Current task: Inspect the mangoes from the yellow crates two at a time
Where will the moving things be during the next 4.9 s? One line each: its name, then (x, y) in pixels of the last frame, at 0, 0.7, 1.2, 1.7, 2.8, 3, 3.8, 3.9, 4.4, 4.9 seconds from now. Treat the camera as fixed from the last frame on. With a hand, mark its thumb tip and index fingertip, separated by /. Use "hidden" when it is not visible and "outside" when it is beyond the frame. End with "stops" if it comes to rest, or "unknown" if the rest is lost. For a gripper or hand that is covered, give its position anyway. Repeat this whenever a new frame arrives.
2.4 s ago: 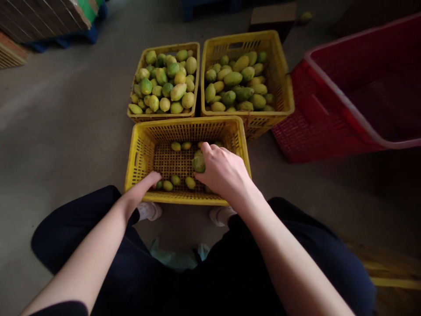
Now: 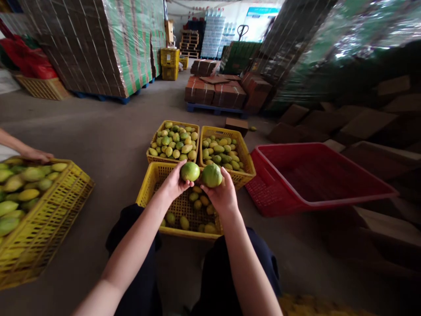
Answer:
round green mango: (190, 172) (190, 170) (196, 164) (190, 170) (183, 170) (181, 170) (183, 168) (183, 169) (185, 168) (180, 172)
green-yellow mango: (212, 176) (205, 176) (217, 168) (212, 175) (208, 178) (209, 179) (210, 177) (211, 178) (208, 176) (211, 184)
left hand: (187, 161)/(194, 167) (185, 160)/(194, 168) (197, 173)/(193, 152) (188, 159)/(194, 158) (178, 161)/(185, 160) (175, 158)/(178, 161) (178, 164)/(190, 164) (179, 165)/(191, 164) (178, 164)/(186, 163) (178, 158)/(185, 161)
right hand: (218, 167)/(210, 168) (214, 165)/(201, 175) (209, 177)/(226, 162) (212, 178)/(216, 167) (217, 167)/(209, 169) (217, 166)/(212, 169) (216, 171)/(208, 170) (217, 169)/(207, 171) (215, 169)/(207, 170) (220, 167)/(210, 174)

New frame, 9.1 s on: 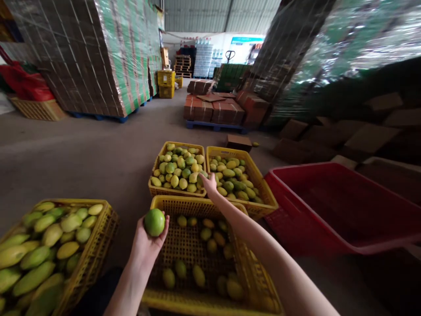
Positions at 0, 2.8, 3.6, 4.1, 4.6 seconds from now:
pale green mango: hidden hidden (267, 233) (281, 237) (267, 233)
left hand: (150, 216)/(156, 209) (197, 259)/(192, 258) unknown
right hand: (199, 174)/(200, 174) (246, 264)/(244, 258) (258, 236)/(263, 224) (273, 242)/(275, 224) (260, 242)/(262, 221)

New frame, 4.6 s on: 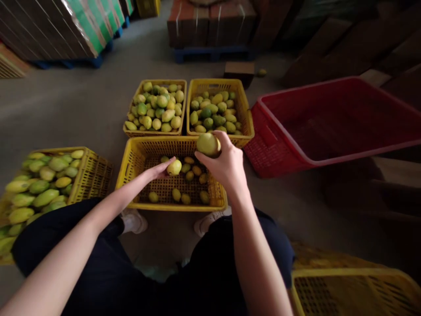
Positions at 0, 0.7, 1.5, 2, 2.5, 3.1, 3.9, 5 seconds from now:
pale green mango: (208, 145) (162, 147) (170, 141) (172, 143) (160, 147) (170, 146) (162, 137) (171, 146)
yellow mango: (174, 167) (139, 136) (139, 146) (149, 145) (139, 150) (153, 145) (138, 135) (148, 147)
left hand: (175, 152)/(179, 161) (127, 127)/(144, 128) (127, 127)/(146, 126) (141, 130)/(154, 129) (130, 130)/(146, 132) (144, 138)/(156, 137) (135, 137)/(136, 124) (137, 134)/(145, 135)
right hand: (197, 153)/(207, 136) (153, 151)/(164, 134) (170, 138)/(172, 135) (176, 132)/(172, 134) (165, 140)/(158, 129) (173, 135)/(163, 141) (158, 139)/(167, 121) (172, 128)/(172, 137)

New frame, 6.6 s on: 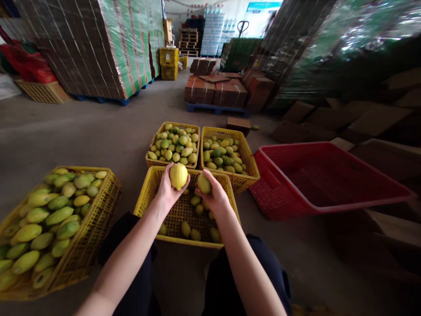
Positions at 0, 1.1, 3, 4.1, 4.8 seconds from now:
pale green mango: (204, 183) hidden (182, 179) (181, 172) (179, 193)
yellow mango: (178, 176) (183, 185) (197, 180) (199, 174) (218, 177)
right hand: (202, 168)/(201, 173) (173, 193)/(180, 174) (199, 173)/(200, 176) (208, 171)/(204, 169) (227, 163)/(216, 170)

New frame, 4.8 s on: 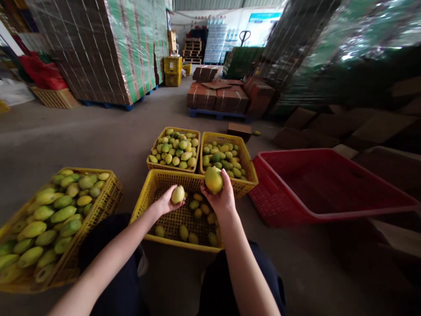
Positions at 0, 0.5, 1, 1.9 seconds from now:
yellow mango: (213, 180) (238, 184) (246, 186) (202, 213)
right hand: (221, 166)/(211, 173) (244, 173)/(236, 175) (249, 178)/(246, 179) (202, 200)/(205, 198)

